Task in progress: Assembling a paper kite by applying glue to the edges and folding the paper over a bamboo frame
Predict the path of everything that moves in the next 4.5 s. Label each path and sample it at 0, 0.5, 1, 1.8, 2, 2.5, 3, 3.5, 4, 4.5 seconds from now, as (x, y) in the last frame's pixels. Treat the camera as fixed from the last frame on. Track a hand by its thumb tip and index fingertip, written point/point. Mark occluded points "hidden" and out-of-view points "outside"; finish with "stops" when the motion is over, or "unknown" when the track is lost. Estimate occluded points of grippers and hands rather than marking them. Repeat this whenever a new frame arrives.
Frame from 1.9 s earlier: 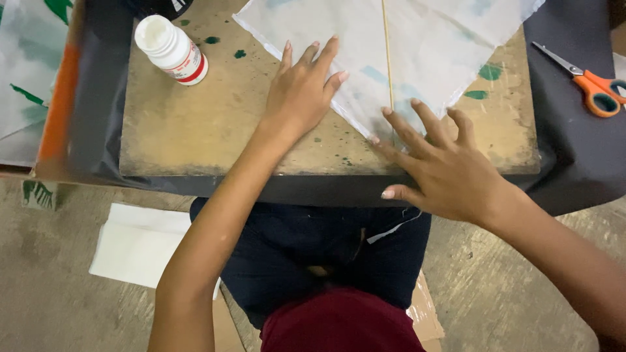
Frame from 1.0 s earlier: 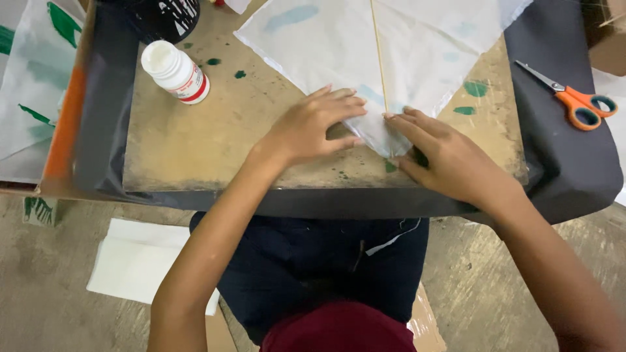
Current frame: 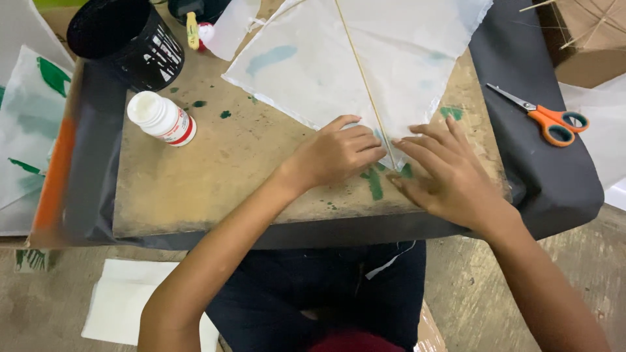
white paper kite with bamboo frame: (358, 59) (356, 59) (356, 60) (355, 60) (355, 61) (355, 52) (355, 50) (356, 76) (362, 82) (358, 81)
left hand: (375, 145)/(379, 154) (374, 158)/(378, 148) (365, 144)/(383, 139) (348, 144)/(363, 122) (337, 139)/(354, 120) (328, 121)/(347, 112) (317, 122)/(342, 113) (345, 155)/(381, 143) (338, 169)/(365, 131) (305, 168)/(321, 138)
right hand: (394, 182)/(394, 147) (391, 169)/(395, 135) (399, 165)/(401, 136) (396, 158)/(399, 127) (398, 155)/(399, 125) (361, 139)/(360, 100) (377, 153)/(370, 118) (386, 174)/(385, 137) (389, 177)/(403, 119) (376, 179)/(379, 126)

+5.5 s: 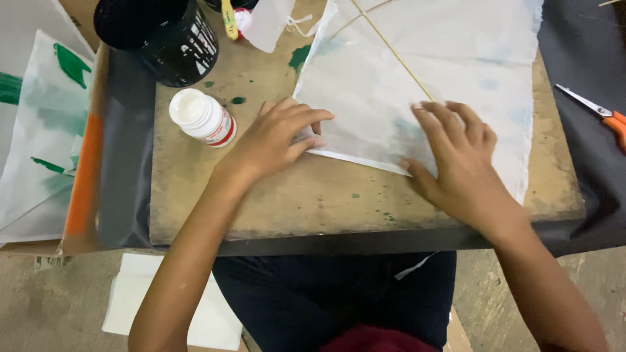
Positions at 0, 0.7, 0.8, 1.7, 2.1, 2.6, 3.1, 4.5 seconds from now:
white paper kite with bamboo frame: (416, 78) (418, 81) (417, 80) (413, 83) (412, 85) (410, 84) (416, 92) (420, 96)
left hand: (321, 145)/(331, 122) (294, 140)/(309, 127) (293, 136)/(307, 118) (281, 137)/(298, 117) (276, 143)/(285, 121) (275, 142)/(296, 124) (304, 171)/(327, 148) (320, 160)/(310, 112)
right hand: (408, 166)/(414, 110) (370, 163)/(358, 121) (371, 165)/(358, 121) (379, 161)/(366, 121) (380, 161)/(368, 121) (382, 161)/(371, 118) (341, 181)/(335, 135) (336, 159)/(334, 122)

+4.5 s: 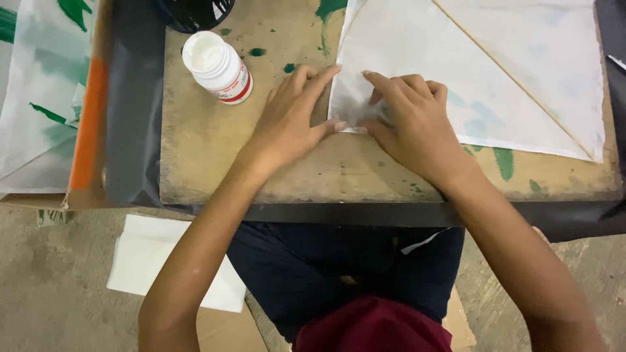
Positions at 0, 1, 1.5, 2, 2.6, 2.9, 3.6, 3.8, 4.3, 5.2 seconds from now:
white paper kite with bamboo frame: (468, 54) (481, 47) (486, 48) (492, 46) (452, 41) (455, 43) (451, 41) (468, 52) (476, 32) (494, 47)
left hand: (345, 124)/(338, 69) (355, 124)/(339, 50) (453, 137)/(453, 65) (472, 136)/(469, 64) (434, 109)/(428, 49) (466, 149)/(460, 82) (479, 148)/(477, 86) (454, 172)/(470, 106) (452, 124)/(443, 65) (357, 154)/(356, 137)
right hand: (363, 124)/(366, 80) (441, 119)/(450, 66) (511, 138)/(533, 83) (550, 129)/(566, 79) (564, 130)/(568, 87) (578, 126)/(592, 85) (561, 128)/(566, 81) (546, 133)/(558, 82) (540, 131)/(550, 83) (421, 155)/(407, 118)

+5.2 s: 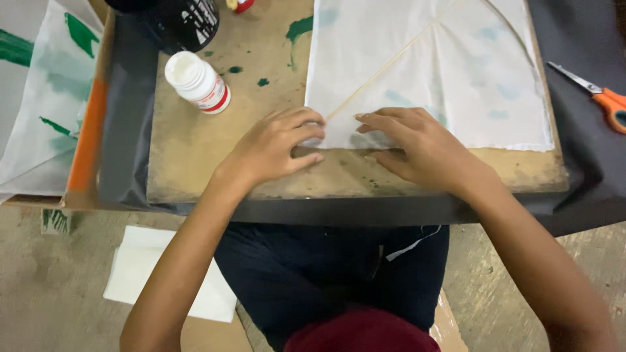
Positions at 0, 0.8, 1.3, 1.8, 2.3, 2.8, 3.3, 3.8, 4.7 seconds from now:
white paper kite with bamboo frame: (425, 59) (414, 65) (414, 66) (413, 66) (419, 69) (422, 67) (426, 66) (428, 63) (435, 58)
left hand: (321, 156)/(319, 141) (303, 156)/(305, 138) (300, 146)/(304, 140) (291, 127)/(303, 112) (305, 135)/(307, 111) (313, 130)/(312, 106) (354, 140)/(351, 123) (360, 139)/(353, 120) (415, 157)/(411, 143)
right hand: (375, 154)/(358, 121) (331, 148)/(314, 114) (330, 140)/(312, 112) (335, 137)/(319, 109) (339, 136)/(325, 105) (371, 119)/(359, 95) (396, 144)/(385, 109) (412, 154)/(403, 115) (459, 152)/(453, 116)

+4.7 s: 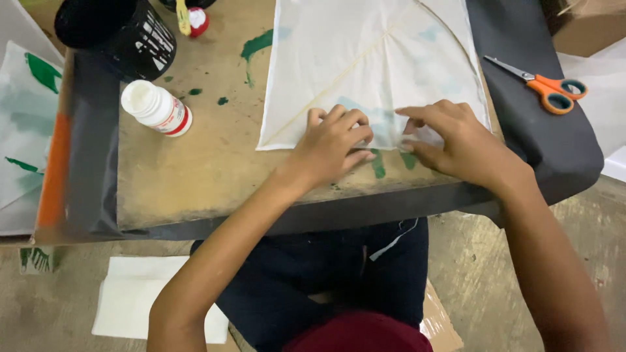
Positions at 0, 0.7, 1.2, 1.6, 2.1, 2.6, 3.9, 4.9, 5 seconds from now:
left hand: (371, 157)/(365, 144) (384, 155)/(375, 139) (365, 143)/(362, 133) (386, 152)/(385, 138) (389, 146)/(391, 134) (376, 143)/(370, 141) (379, 139)/(371, 127) (385, 142)/(370, 124) (386, 141)/(369, 124)
right hand: (408, 148)/(397, 115) (413, 147)/(404, 121) (409, 146)/(397, 119) (404, 142)/(393, 120) (404, 141)/(395, 118) (404, 140)/(397, 110) (391, 143)/(396, 98) (414, 138)/(413, 100) (410, 140)/(409, 99)

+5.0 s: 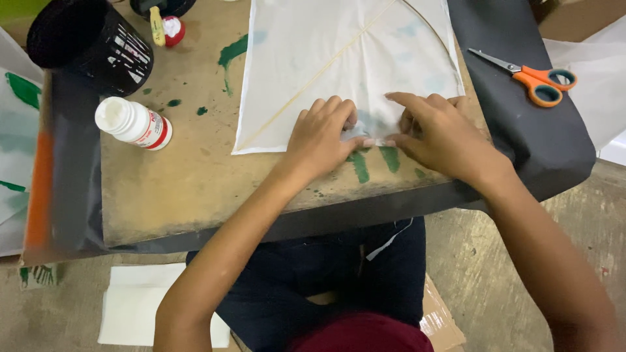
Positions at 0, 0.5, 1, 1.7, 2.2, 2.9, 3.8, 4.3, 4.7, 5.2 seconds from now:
white paper kite with bamboo frame: (349, 64) (350, 63) (345, 64) (343, 62) (330, 65) (331, 65) (331, 64) (331, 60) (328, 56) (327, 55)
left hand: (370, 143)/(351, 126) (361, 140)/(352, 120) (348, 139)/(342, 119) (364, 154)/(367, 112) (364, 156)/(360, 130) (384, 147)/(377, 137) (403, 158)/(399, 145) (396, 147)/(383, 133) (381, 154)/(382, 108) (367, 135)/(372, 93)
right hand: (393, 141)/(391, 99) (375, 142)/(385, 93) (408, 123)/(400, 102) (426, 136)/(414, 111) (408, 175)/(398, 128) (412, 159)/(402, 126) (424, 170)/(412, 132) (415, 158)/(417, 105) (400, 158)/(410, 98) (386, 152)/(390, 95)

